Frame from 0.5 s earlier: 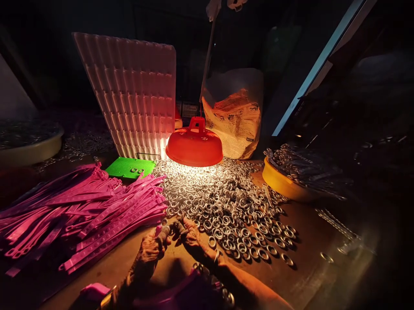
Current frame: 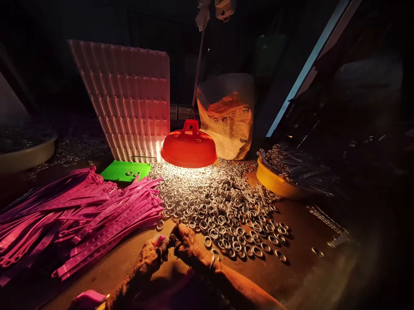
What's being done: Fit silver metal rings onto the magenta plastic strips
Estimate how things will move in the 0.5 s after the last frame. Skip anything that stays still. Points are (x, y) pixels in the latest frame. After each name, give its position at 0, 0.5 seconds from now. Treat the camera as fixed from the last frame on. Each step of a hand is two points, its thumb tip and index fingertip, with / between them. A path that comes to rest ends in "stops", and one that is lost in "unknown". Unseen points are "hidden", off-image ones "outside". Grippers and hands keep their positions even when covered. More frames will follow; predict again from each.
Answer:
magenta plastic strip: (159, 243) (97, 303)
silver metal ring: (173, 239) (164, 240)
left hand: (170, 239)/(166, 249) (154, 237)/(164, 238)
right hand: (176, 244)/(173, 241) (177, 214)/(180, 215)

